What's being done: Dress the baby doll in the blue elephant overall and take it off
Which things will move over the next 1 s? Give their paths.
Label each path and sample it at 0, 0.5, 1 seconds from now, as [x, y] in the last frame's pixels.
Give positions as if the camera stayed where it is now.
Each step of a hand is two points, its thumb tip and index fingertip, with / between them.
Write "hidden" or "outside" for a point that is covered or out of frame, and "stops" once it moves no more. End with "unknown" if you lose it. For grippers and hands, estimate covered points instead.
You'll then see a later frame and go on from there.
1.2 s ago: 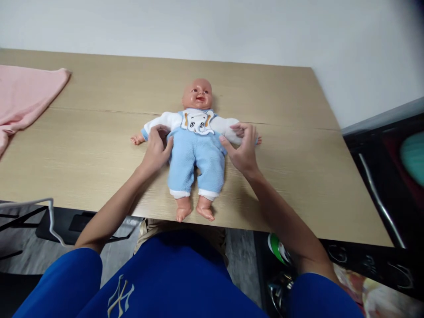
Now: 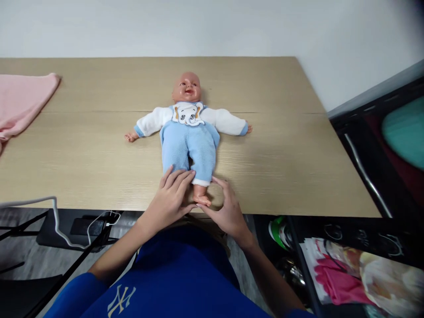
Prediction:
left hand: [200, 204]/[199, 173] [201, 197]/[196, 176] [216, 132]/[218, 113]
right hand: [198, 201]/[212, 178] [213, 193]/[220, 184] [223, 134]/[237, 114]

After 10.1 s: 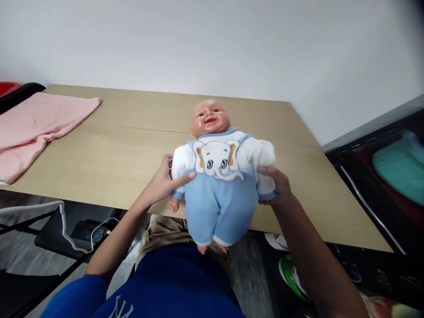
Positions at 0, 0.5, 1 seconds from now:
baby doll in white clothes: [218, 172] [213, 276] [178, 264]
blue elephant overall: [219, 193] [215, 280] [204, 249]

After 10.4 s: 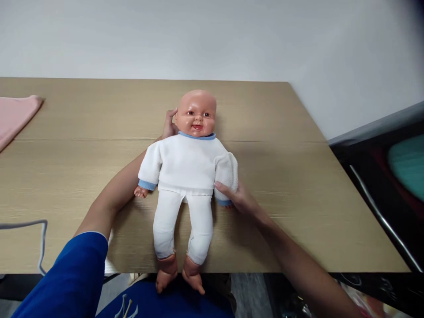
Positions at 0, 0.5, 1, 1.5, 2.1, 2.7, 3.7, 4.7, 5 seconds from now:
baby doll in white clothes: [187, 178] [188, 176] [186, 172] [186, 171] [186, 170] [186, 170] [186, 169] [185, 162] [185, 162]
left hand: [173, 106]/[191, 105] [167, 104]/[182, 104] [166, 104]/[182, 106] [167, 101]/[182, 103] [166, 99]/[183, 103] [182, 100]/[192, 111] [182, 101]/[188, 119] [212, 199]/[209, 192] outside/[199, 317]
right hand: [213, 182]/[213, 179] [216, 179]/[219, 176] [216, 178]/[223, 172] [215, 179]/[223, 169] [215, 180]/[223, 171] [215, 180]/[223, 172] [216, 181]/[223, 172] [245, 191]/[249, 171] [211, 291]/[215, 282]

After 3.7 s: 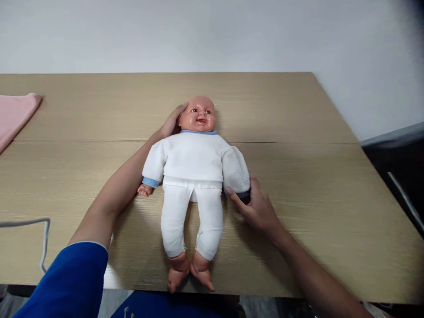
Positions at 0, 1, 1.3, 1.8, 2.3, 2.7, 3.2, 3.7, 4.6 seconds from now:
blue elephant overall: hidden [231, 317] [231, 317] [221, 279] [215, 283] outside outside outside outside
left hand: [189, 97]/[196, 117] [233, 235]/[226, 216] outside [198, 251]/[199, 239] [185, 273]/[188, 267] outside outside outside outside
right hand: [227, 189]/[235, 177] [265, 206]/[269, 181] [221, 310]/[224, 299] [211, 305]/[210, 311] [228, 251]/[231, 248] outside outside outside outside

